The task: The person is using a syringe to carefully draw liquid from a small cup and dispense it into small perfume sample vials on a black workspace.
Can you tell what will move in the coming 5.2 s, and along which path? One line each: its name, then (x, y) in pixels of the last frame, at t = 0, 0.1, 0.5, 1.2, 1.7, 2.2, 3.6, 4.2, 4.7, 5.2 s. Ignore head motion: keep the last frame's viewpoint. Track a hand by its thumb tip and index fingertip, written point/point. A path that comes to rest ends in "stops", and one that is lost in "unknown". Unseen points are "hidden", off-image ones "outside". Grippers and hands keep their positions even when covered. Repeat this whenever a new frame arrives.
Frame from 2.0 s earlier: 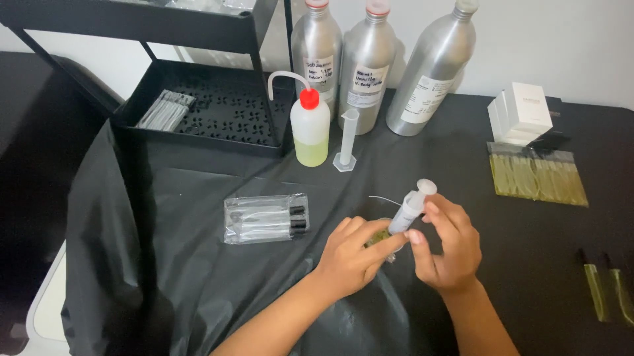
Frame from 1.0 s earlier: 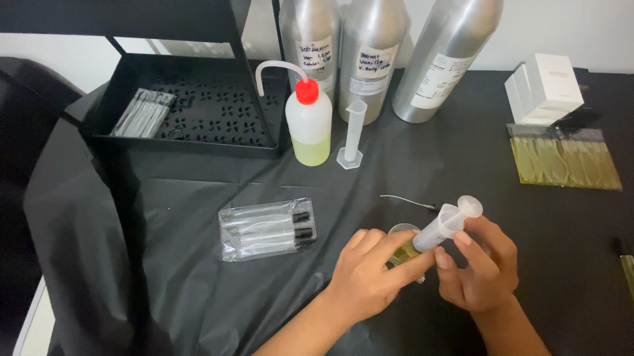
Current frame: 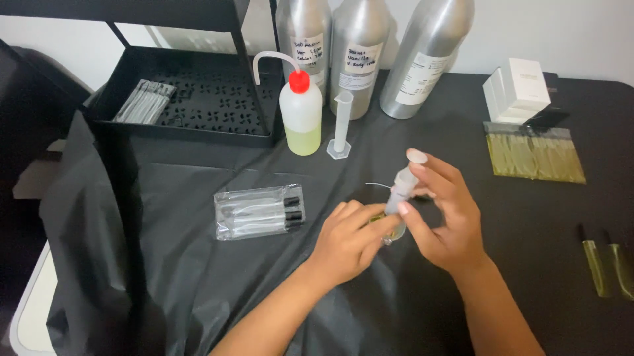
clear plastic syringe with tube: (399, 193) (398, 192) (398, 189) (402, 187) (409, 191) (414, 198) stops
left hand: (387, 229)/(403, 218) (394, 235)/(403, 216) (387, 232)/(400, 212) (389, 228)/(404, 206) (389, 230)/(401, 210) (391, 232)/(407, 217) (393, 231)/(411, 213) (392, 229)/(406, 208) (394, 230)/(400, 202) (390, 228)/(400, 200)
right hand: (405, 202)/(415, 164) (400, 200)/(413, 162) (398, 196)/(407, 157) (429, 210)/(435, 167) (390, 224)/(423, 197) (392, 229)/(422, 185) (400, 224)/(431, 174) (421, 221)/(435, 176) (413, 214)/(430, 181) (408, 216)/(423, 186)

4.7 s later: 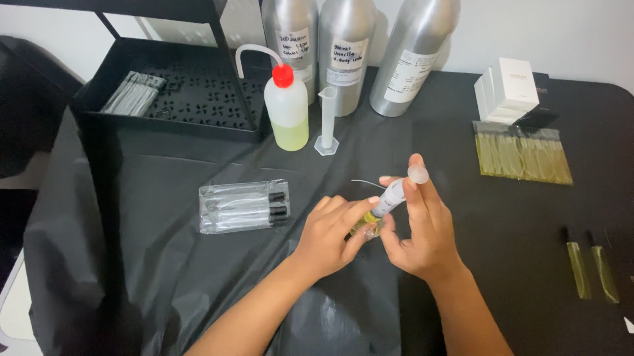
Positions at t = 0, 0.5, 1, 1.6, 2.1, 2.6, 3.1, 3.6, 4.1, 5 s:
clear plastic syringe with tube: (391, 199) (392, 197) (396, 199) (375, 189) (376, 186) (378, 185) (376, 187) stops
small glass perfume vial: (369, 232) (369, 231) (368, 235) (358, 229) (358, 226) stops
left hand: (373, 227)/(378, 198) (368, 225)/(378, 197) (369, 227)/(380, 198) (361, 223)/(366, 190) (360, 222)/(366, 189) (360, 221)/(365, 189) (362, 221)/(364, 192) (358, 222)/(364, 194) (359, 220)/(364, 196) (359, 220)/(365, 200)
right hand: (392, 211)/(404, 178) (386, 213)/(399, 183) (399, 211)/(411, 176) (385, 168)/(379, 149) (391, 158)/(385, 153) (392, 157)/(381, 140) (391, 161)/(382, 152) (391, 167)/(380, 157) (391, 170)/(381, 159) (389, 172)/(378, 161)

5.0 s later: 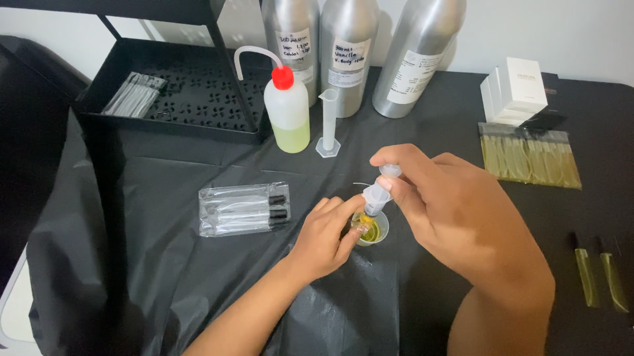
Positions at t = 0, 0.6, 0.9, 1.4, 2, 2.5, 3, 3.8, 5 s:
clear plastic syringe with tube: (375, 197) (374, 198) (375, 198) (388, 189) (473, 173) (503, 173) (509, 174) (504, 181) (503, 172)
small glass perfume vial: (358, 227) (357, 229) (358, 228) (357, 226) (356, 226) (353, 217) (357, 216) (357, 210) (363, 229)
left hand: (360, 225)/(366, 205) (360, 224)/(366, 205) (357, 224)/(367, 203) (361, 223)/(364, 193) (362, 223)/(367, 193) (352, 218)/(359, 212) (356, 220)/(364, 212) (356, 219)/(364, 204) (368, 237)/(370, 219)
right hand: (391, 179)/(380, 166) (387, 179)/(376, 167) (388, 181)/(377, 167) (385, 202)/(374, 150) (484, 171)/(520, 118) (518, 170)/(577, 117) (522, 177)/(590, 115) (515, 187)/(599, 118) (618, 120)/(504, 116)

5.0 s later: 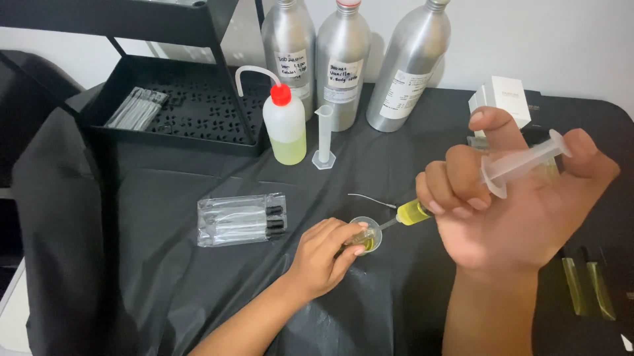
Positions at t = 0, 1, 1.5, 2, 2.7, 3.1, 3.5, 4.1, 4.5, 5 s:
clear plastic syringe with tube: (475, 183) (479, 193) (482, 193) (488, 196) (490, 196) (496, 196) (499, 195) (501, 198) (502, 200) (508, 197)
right hand: (569, 139)/(473, 135) (586, 152)/(511, 135) (575, 155)/(514, 137) (585, 159)/(535, 132) (597, 159)/(559, 135) (600, 158)/(570, 137) (608, 157)/(576, 137) (607, 158)/(579, 137) (604, 159)/(589, 132) outside/(603, 126)

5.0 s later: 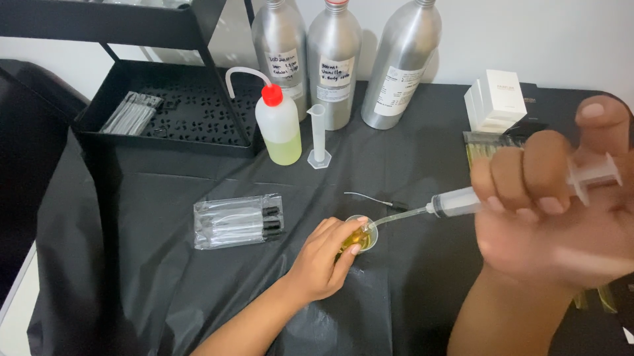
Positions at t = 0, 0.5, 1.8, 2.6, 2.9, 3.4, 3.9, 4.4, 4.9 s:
clear plastic syringe with tube: (495, 193) (495, 182) (398, 173) (401, 181) (394, 192) (393, 191) (392, 184) (390, 197) (384, 200)
small glass perfume vial: (354, 237) (338, 225) (323, 214) (327, 216) stops
left hand: (355, 245)/(363, 222) (339, 234)/(344, 208) (324, 226)/(326, 198) (329, 230)/(332, 201) stops
right hand: (629, 168)/(588, 118) (623, 160)/(587, 108) (423, 147)/(388, 130) (433, 144)/(385, 132) (420, 168)/(373, 149) (412, 183)/(370, 142) (409, 156)/(372, 141) (422, 163)/(359, 154) (397, 189)/(357, 150)

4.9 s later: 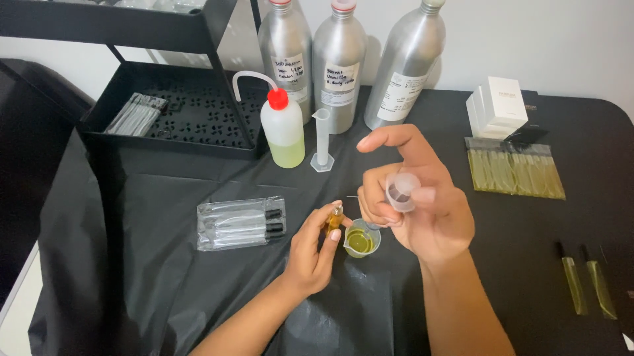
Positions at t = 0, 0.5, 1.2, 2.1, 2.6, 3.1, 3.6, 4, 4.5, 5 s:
clear plastic syringe with tube: (392, 203) (394, 196) (404, 195) (445, 147) (447, 151) (405, 160) (408, 169) stops
black spray pump with dip tube: (353, 197) (353, 197) (353, 197) (353, 197) (353, 197) (353, 197) (390, 208) (397, 202) (424, 230) (420, 234)
right hand: (406, 192)/(366, 153) (401, 178)/(377, 151) (458, 155)/(376, 150) (486, 137)/(487, 97) (437, 146)/(465, 132) (396, 155)/(408, 152) (396, 204)/(398, 195) (404, 200)/(409, 193) (429, 216)/(428, 206) (426, 228)/(423, 214)

